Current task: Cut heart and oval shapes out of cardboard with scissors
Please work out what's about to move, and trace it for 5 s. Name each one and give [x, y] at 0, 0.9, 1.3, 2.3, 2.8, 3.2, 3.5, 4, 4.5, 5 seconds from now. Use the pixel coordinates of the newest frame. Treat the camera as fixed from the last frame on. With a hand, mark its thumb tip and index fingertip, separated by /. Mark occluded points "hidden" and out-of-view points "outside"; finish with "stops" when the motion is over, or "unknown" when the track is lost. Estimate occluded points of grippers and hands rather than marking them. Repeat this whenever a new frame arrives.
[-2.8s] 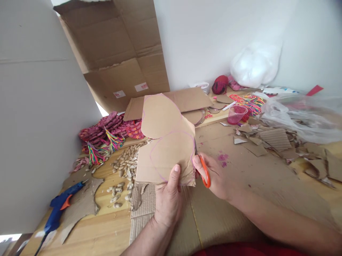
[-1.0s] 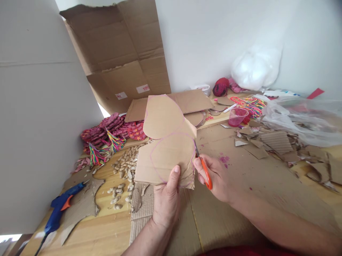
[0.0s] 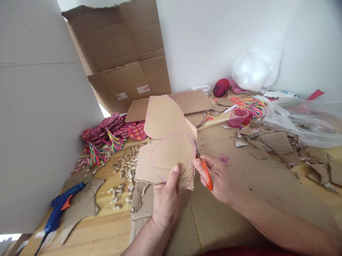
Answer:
left hand: [175, 165]/[169, 155] [175, 164]/[168, 153] [175, 164]/[169, 155] [171, 161]/[163, 149] [174, 163]/[169, 155] [174, 163]/[172, 163] [173, 164]/[170, 158] [171, 163]/[167, 155] [170, 162]/[163, 151] [169, 163]/[161, 150]

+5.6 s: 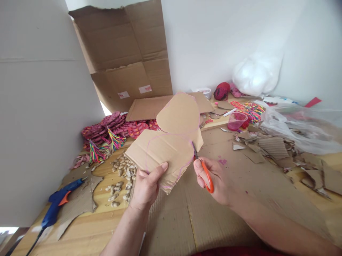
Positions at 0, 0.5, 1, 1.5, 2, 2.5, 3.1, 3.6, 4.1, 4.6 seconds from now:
left hand: [167, 163]/[158, 149] [165, 163]/[159, 150] [165, 164]/[159, 150] [164, 163]/[157, 149] [164, 164]/[158, 150] [163, 165]/[157, 149] [160, 166]/[155, 150] [162, 168]/[157, 150] stops
right hand: [195, 161]/[203, 177] [193, 163]/[204, 178] [191, 163]/[202, 176] [193, 163]/[202, 178] [191, 164]/[201, 179] [192, 164]/[203, 180] [189, 167]/[204, 180] stops

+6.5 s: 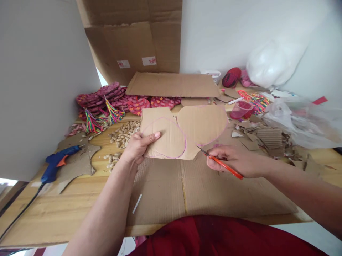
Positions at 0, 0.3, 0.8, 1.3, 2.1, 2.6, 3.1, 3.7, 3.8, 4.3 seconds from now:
orange-handled scissors: [220, 162] [220, 164] [219, 164] [219, 163] [215, 161] [215, 162] [211, 161] [210, 161] [210, 161] [217, 152]
cardboard piece with pink traced outlines: [182, 131] [184, 133] [185, 134] [185, 134] [185, 133] [186, 135] [185, 133] [185, 133] [185, 133] [174, 121]
left hand: [162, 134]/[159, 131] [162, 136]/[159, 131] [164, 137]/[161, 132] [166, 137]/[163, 133] [166, 137]/[164, 132] [168, 138]/[165, 134] [166, 137]/[164, 132] [167, 137]/[164, 131] [167, 137]/[164, 131] [160, 129]/[155, 125]
right hand: [205, 166]/[224, 168] [205, 166]/[222, 172] [203, 166]/[218, 171] [206, 166]/[216, 170] [200, 163]/[213, 168] [197, 161]/[217, 169] [195, 161]/[214, 167] [196, 161]/[213, 166] [196, 160]/[213, 165] [203, 150]/[208, 154]

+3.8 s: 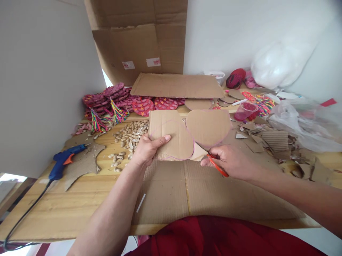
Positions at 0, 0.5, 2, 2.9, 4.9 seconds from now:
orange-handled scissors: [214, 162] [222, 153] hidden [201, 138] [189, 146]
cardboard piece with pink traced outlines: [189, 134] [178, 122] [174, 118] [174, 128] [187, 144]
left hand: [171, 138]/[168, 132] [164, 130]/[160, 125] [159, 127]/[157, 125] [163, 132]/[160, 130] [179, 141]/[183, 142]
right hand: [200, 161]/[216, 167] [207, 151]/[212, 156] unknown

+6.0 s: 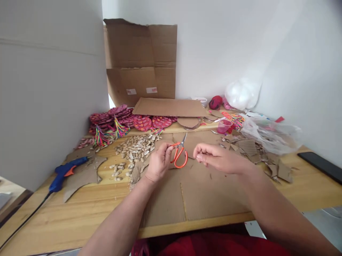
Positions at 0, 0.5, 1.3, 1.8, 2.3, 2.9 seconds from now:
orange-handled scissors: [180, 152] [185, 160] [177, 160] [180, 152] [180, 159] [179, 157]
left hand: [172, 147]/[174, 149] [178, 152]/[177, 159] [176, 149]/[173, 158] [172, 145]/[174, 151] [175, 150]/[172, 160] [178, 152]/[177, 157]
right hand: [197, 158]/[197, 161] [188, 146]/[192, 156] [186, 154]/[180, 151] [183, 154]/[184, 159] [182, 160]/[186, 166] [182, 156]/[184, 162]

